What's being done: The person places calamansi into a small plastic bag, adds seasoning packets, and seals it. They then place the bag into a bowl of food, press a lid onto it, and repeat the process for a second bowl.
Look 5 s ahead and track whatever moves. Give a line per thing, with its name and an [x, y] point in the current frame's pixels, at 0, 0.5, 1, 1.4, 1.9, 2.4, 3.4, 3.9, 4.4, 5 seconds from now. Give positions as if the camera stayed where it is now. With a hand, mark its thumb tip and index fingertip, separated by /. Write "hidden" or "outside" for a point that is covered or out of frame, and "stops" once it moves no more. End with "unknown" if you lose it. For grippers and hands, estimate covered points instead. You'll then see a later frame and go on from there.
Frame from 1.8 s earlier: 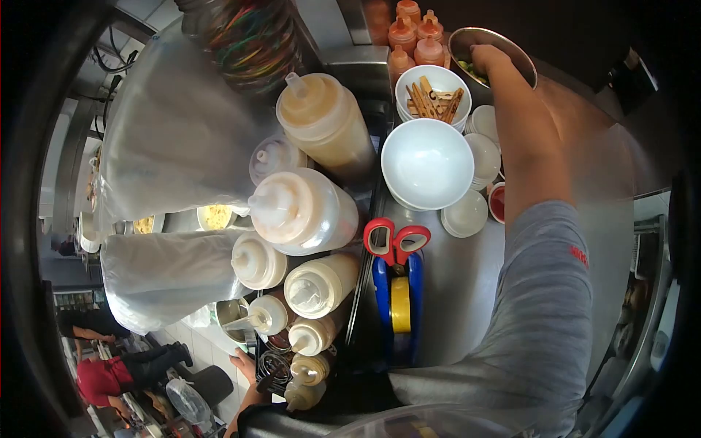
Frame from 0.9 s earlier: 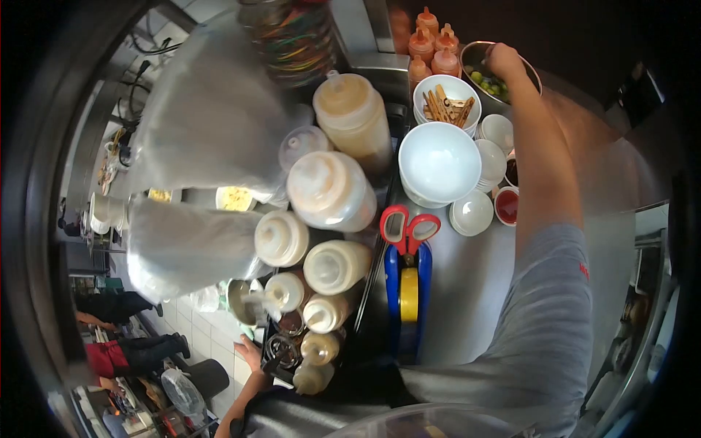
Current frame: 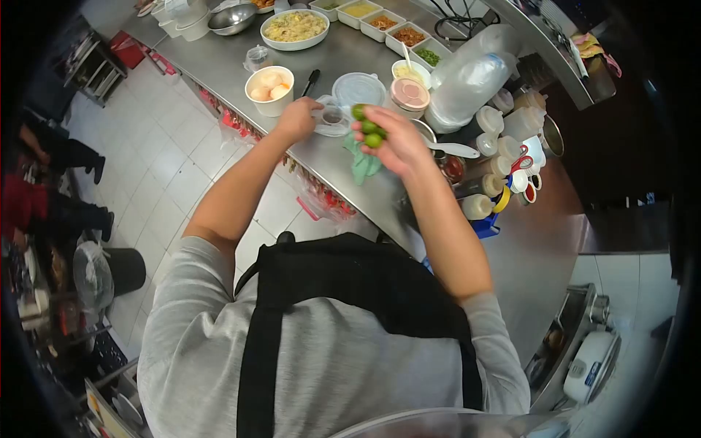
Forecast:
handful of green calamansi: [368, 126] [325, 111] [321, 108] [328, 115] [324, 110] [331, 104] [326, 109] [324, 111] [328, 109] [336, 117]
small clear plastic bag: [332, 117] [310, 115] [315, 111] [318, 117] [311, 114] [305, 107] [304, 84] [304, 84] [320, 103] [323, 113]
green cleaning cloth: [363, 160] [363, 160] [363, 160] [363, 160] [363, 160] [363, 160] [363, 160] [371, 143] [340, 155] [340, 155]
left hand: [311, 120]/[322, 106] [305, 115]/[316, 96] [304, 117]/[312, 102] [315, 124]/[322, 106] [319, 116]/[326, 103] [331, 108]/[324, 100] [344, 125]/[344, 117] [361, 152]/[365, 144] [323, 116]/[324, 98] [320, 111]/[327, 104]
right hand: [369, 109]/[358, 110] [314, 98]/[316, 101] [329, 104]/[332, 103] [332, 123]/[331, 104] [327, 123]/[331, 105] [327, 113]/[331, 97] [356, 128]/[366, 110] [362, 163]/[372, 151] [332, 117]/[336, 98] [345, 118]/[333, 112]

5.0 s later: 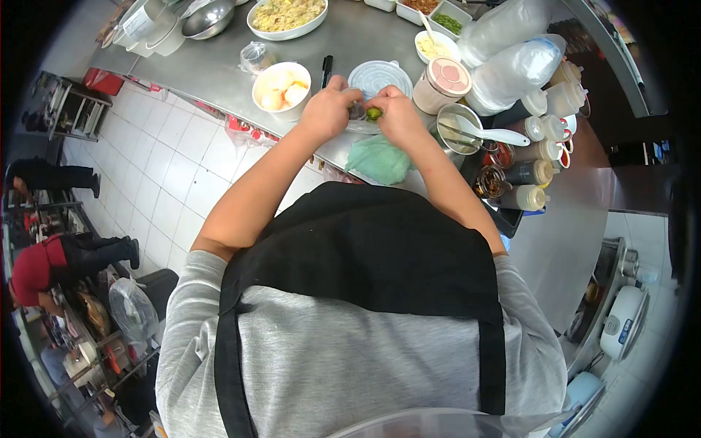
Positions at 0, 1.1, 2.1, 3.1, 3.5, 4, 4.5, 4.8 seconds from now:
handful of green calamansi: [370, 113] hidden [329, 81] stops
small clear plastic bag: [363, 118] [359, 109] [343, 93] stops
yellow seasoning packet: hidden hidden hidden hidden [245, 3] [260, 17] [263, 27] [270, 29]
left hand: [351, 109]/[357, 99] [340, 103]/[348, 95] outside unknown
right hand: [381, 113]/[366, 108] [373, 116]/[365, 113] [353, 88]/[359, 83] unknown

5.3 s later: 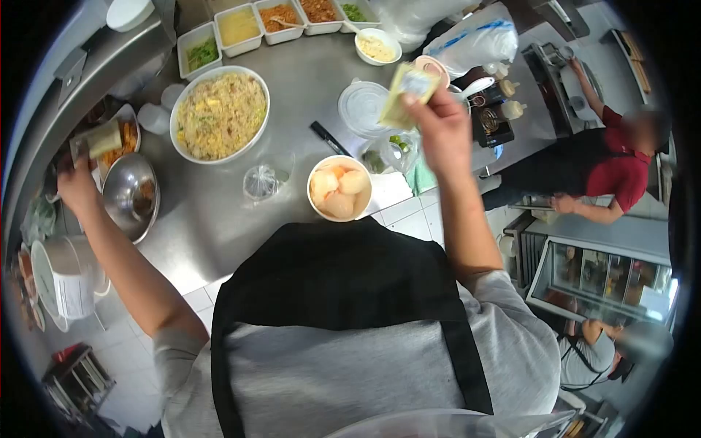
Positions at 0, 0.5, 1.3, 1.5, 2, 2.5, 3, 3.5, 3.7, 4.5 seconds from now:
small clear plastic bag: [390, 152] [390, 152] [402, 154] [403, 158] [407, 162] [417, 168] [398, 144] [403, 154] [395, 135] [411, 154]
yellow seasoning packet: [409, 94] [436, 143] [406, 145] [398, 149] hidden hidden hidden hidden hidden hidden
yellow seasoning packet: [96, 141] [425, 121] [405, 142] [398, 147] hidden hidden hidden hidden hidden hidden
left hand: [81, 142]/[78, 141] [426, 117]/[413, 116] [395, 167]/[386, 156] [391, 168]/[385, 152] [405, 164]/[402, 152] [416, 154]/[399, 144] [401, 159]/[382, 140] [405, 157]/[384, 142] [413, 159]/[392, 142] [397, 162]/[391, 150]
right hand: [401, 99]/[396, 86] [438, 131]/[423, 97] [408, 146]/[398, 141] [408, 150]/[397, 145] [400, 159]/[393, 148] [422, 155]/[418, 136] [462, 139]/[449, 114] [436, 155]/[426, 141] [465, 143]/[452, 113] [436, 133]/[437, 127]

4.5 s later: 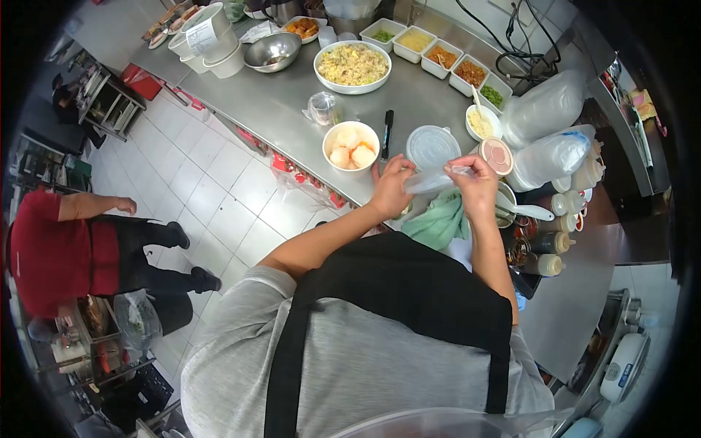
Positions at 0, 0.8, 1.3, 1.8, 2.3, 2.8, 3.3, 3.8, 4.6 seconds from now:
handful of green calamansi: hidden hidden [409, 175] [425, 218] [423, 208] hidden hidden hidden hidden
small clear plastic bag: [422, 184] [423, 181] [428, 164] [454, 210] [434, 191] [470, 146] [455, 135] [435, 174] [434, 183]
left hand: [412, 193]/[416, 178] [418, 189]/[421, 181] [432, 160]/[432, 152] [453, 204]/[472, 212] [439, 182]/[451, 184] [450, 144]/[450, 139] [445, 140]/[450, 139] [437, 154]/[437, 153] [433, 180]/[430, 178]
right hand: [446, 169]/[451, 164] [430, 191]/[437, 183] [472, 173]/[465, 186] [469, 175]/[464, 168] [450, 183]/[445, 187] [464, 170]/[493, 152] [452, 151]/[483, 131] [444, 160]/[468, 138] [436, 176]/[461, 166]

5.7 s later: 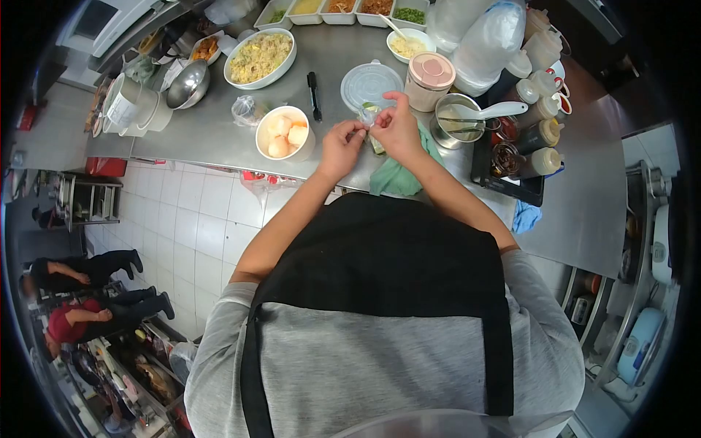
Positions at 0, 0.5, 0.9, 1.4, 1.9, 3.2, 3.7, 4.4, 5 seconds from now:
small clear plastic bag: [373, 126] [361, 122] [373, 147] [368, 136] [368, 132] [366, 112] [367, 134] [367, 134] [362, 136]
red-handled scissors: [555, 83] [555, 83] [555, 83] [555, 83] [555, 83] [555, 83] [562, 87] [474, 188] [433, 210]
left hand: [363, 132]/[362, 128] [365, 132]/[360, 126] [358, 135]/[349, 120] [357, 133]/[345, 123] [359, 137]/[359, 132] [368, 145]/[364, 129] [440, 103]/[411, 54] [471, 159]/[485, 156] [356, 126]/[369, 108]
right hand: [373, 126]/[385, 97] [367, 136]/[368, 112] [366, 140]/[358, 119] [368, 131]/[368, 128] [377, 122]/[374, 124] [450, 162]/[448, 158] [565, 79]/[563, 69] [488, 212]/[493, 195] [430, 224]/[445, 210]

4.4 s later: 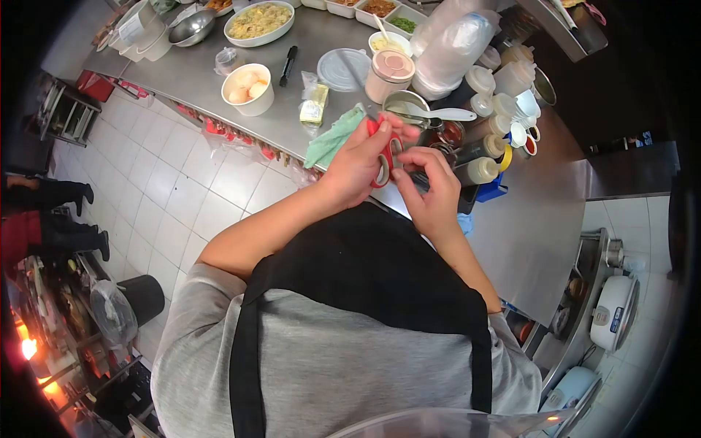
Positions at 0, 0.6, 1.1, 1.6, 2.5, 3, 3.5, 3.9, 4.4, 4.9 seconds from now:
small clear plastic bag: [313, 104] [311, 105] [316, 108] [312, 101] [311, 97] [311, 97] [284, 109] [157, 87] [148, 67] [144, 52]
red-handled scissors: [380, 148] [355, 179] [322, 124] [335, 120] [534, 144] [520, 115] hidden hidden hidden hidden
bagged sauce cup: [227, 61] [227, 61] [227, 61] [227, 61] [227, 61] [227, 61] [227, 61] [215, 68] [171, 56] [149, 55]
left hand: [385, 122]/[403, 127] [304, 88]/[320, 76] [313, 77]/[322, 73] [311, 77]/[317, 71] [384, 209]/[386, 203] [353, 154]/[354, 134] [268, 110]/[274, 100] [155, 94]/[150, 89] [147, 80]/[139, 79] [150, 56]/[144, 58]
right hand: [394, 179]/[400, 160] [343, 191]/[363, 184] [317, 136]/[342, 131] [337, 127]/[354, 124] [542, 145]/[541, 141] [536, 101]/[539, 95] [465, 67]/[464, 50] [212, 70]/[204, 58] [167, 57]/[165, 51] [145, 61]/[148, 50]

